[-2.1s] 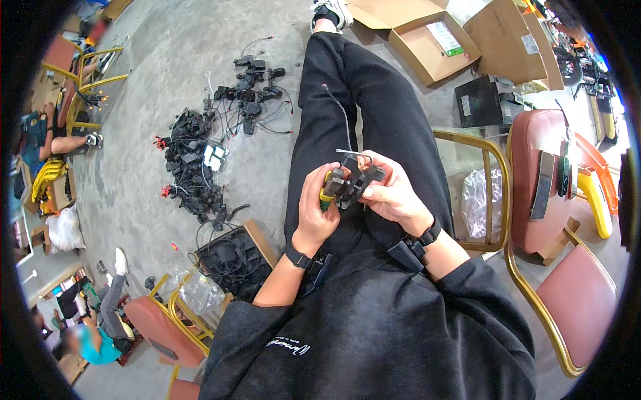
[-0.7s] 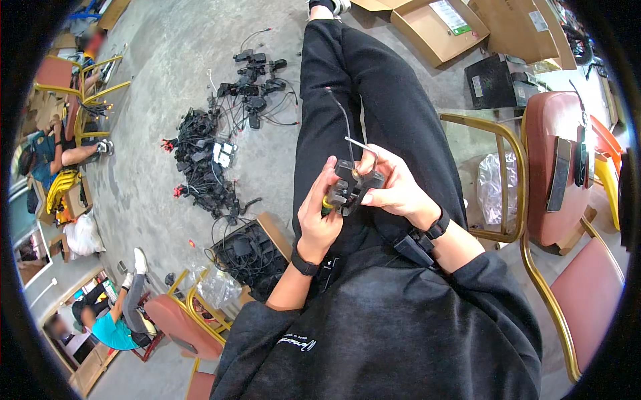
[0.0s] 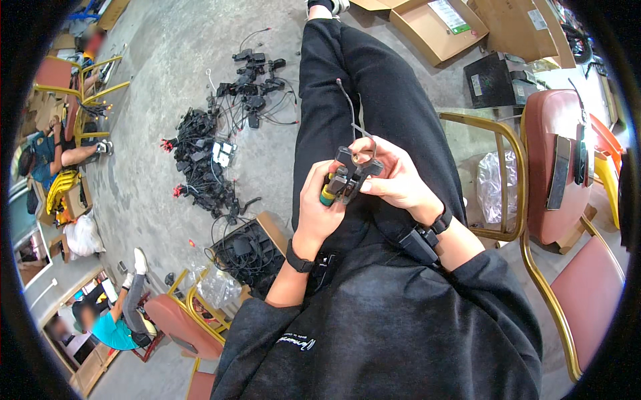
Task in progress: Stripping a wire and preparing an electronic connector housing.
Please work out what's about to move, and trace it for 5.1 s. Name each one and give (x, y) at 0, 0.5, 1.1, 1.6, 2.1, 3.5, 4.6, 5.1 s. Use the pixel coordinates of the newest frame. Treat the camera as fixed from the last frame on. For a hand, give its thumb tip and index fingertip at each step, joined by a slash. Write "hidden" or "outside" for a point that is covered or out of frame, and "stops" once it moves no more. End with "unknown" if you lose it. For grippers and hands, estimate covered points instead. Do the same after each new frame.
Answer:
green and yellow handled pliers: (330, 191) (334, 185) (335, 185) (336, 182) (316, 167) (302, 163) (312, 169) (311, 168)
black housing with wire: (356, 174) (364, 162) (368, 161) (366, 160) (336, 129) (321, 132) (330, 138) (327, 137)
silver hex key: (366, 134) (395, 135) (398, 133) (394, 132) (380, 126) (351, 161) (369, 166) (363, 167)
left hand: (342, 189)/(339, 167) (345, 181)/(343, 164) (338, 191)/(339, 149) (357, 181)/(350, 162) (335, 167)/(330, 166) (317, 171)/(318, 168) (324, 178)/(318, 169) (324, 177)/(318, 171)
right hand: (362, 192)/(350, 149) (370, 179)/(366, 146) (375, 180)/(367, 147) (370, 178)/(362, 146) (366, 143)/(347, 136) (343, 134)/(331, 156) (353, 135)/(357, 146) (350, 137)/(352, 154)

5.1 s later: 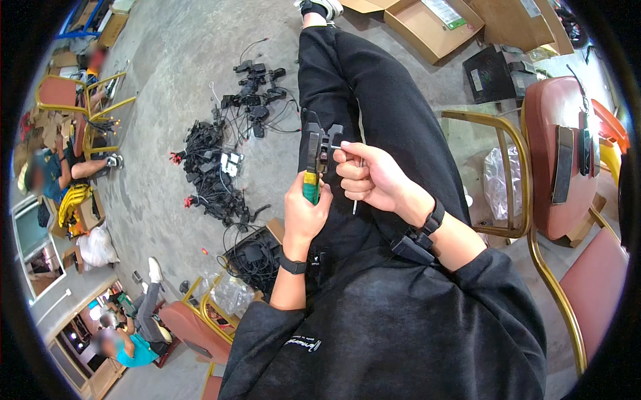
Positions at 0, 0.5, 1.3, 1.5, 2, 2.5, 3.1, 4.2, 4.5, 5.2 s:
silver hex key: (360, 173) (350, 162) (357, 179) (360, 178) (347, 162) (360, 179) (352, 178) (330, 156) (350, 176) (332, 155)
right hand: (345, 144)/(348, 161) (333, 156)/(337, 171) (340, 147)/(344, 168) (342, 146)/(353, 161) (333, 157)/(338, 164) (343, 144)/(346, 159) (339, 149)/(335, 168) (332, 164)/(340, 161) (334, 151)/(332, 173) (331, 160)/(339, 161)

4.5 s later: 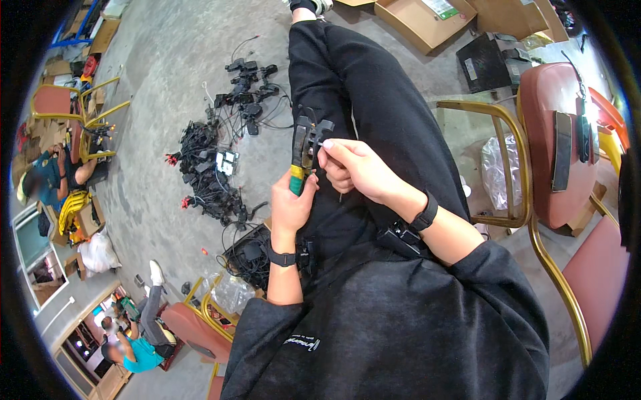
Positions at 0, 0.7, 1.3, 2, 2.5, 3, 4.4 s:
silver hex key: (344, 168) (324, 148) (350, 172) (351, 163) (330, 145) (354, 170) (325, 150)
right hand: (327, 143)/(325, 166) (324, 152)/(332, 153) (335, 137)/(331, 157) (333, 138)/(331, 157) (328, 145)/(331, 167) (335, 137)/(342, 152) (320, 156)/(321, 172)

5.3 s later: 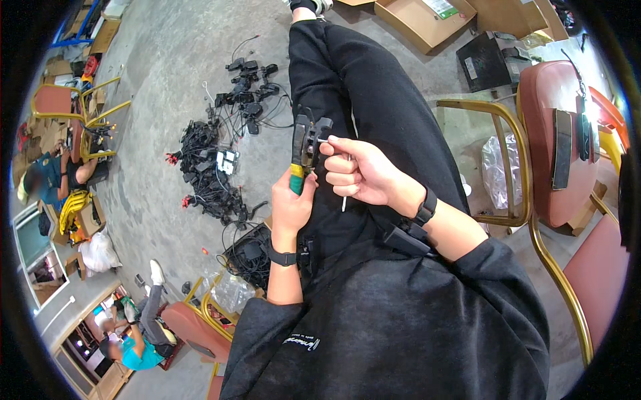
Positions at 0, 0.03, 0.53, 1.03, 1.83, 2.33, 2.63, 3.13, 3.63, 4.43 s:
green and yellow handled pliers: (297, 168) (298, 168) (296, 167) (301, 164) (299, 165) (302, 167) (299, 173) (284, 175) (293, 173) (295, 170)
black housing with wire: (314, 137) (315, 137) (314, 135) (319, 133) (318, 133) (321, 135) (315, 141) (295, 141) (306, 139) (311, 136)
silver hex key: (349, 169) (349, 169) (324, 141) (349, 161) (350, 164) (359, 166) (326, 147) (326, 139) (322, 147) (345, 162)
right hand: (333, 138)/(334, 154) (334, 137)/(335, 153) (326, 147)/(333, 150) (332, 137)/(333, 156) (333, 135)/(330, 155) (338, 133)/(341, 146) (327, 147)/(332, 159) (336, 145)/(331, 141) (330, 140)/(327, 168) (340, 135)/(323, 157)

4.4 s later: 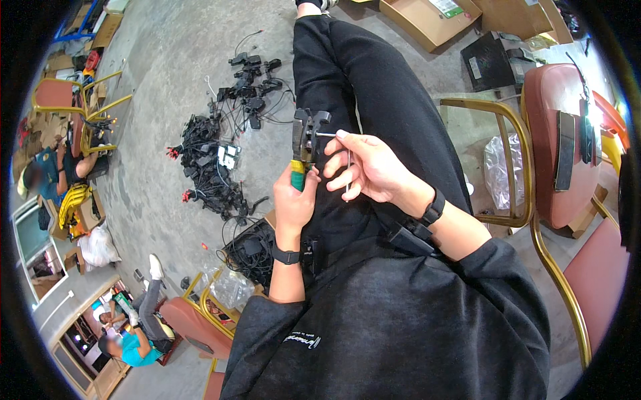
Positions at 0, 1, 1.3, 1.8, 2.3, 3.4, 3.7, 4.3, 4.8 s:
silver hex key: (349, 158) (331, 140) (336, 132) (345, 159) (347, 158) (353, 161) (362, 125) (348, 160) (354, 161)
right hand: (343, 131)/(327, 153) (336, 147)/(345, 154) (343, 135)/(344, 157) (343, 131)/(343, 162) (336, 138)/(338, 159) (342, 133)/(351, 153) (334, 146)/(338, 143) (339, 134)/(332, 161) (348, 131)/(334, 146)

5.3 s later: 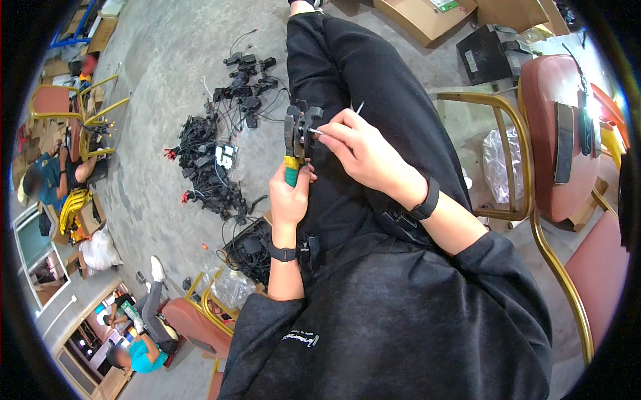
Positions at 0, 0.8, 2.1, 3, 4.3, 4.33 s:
silver hex key: (347, 124) (346, 158) (323, 132) (343, 155) stops
right hand: (325, 139)/(321, 133) (339, 126)/(325, 144) (328, 129)/(318, 152) (334, 129)/(326, 149) stops

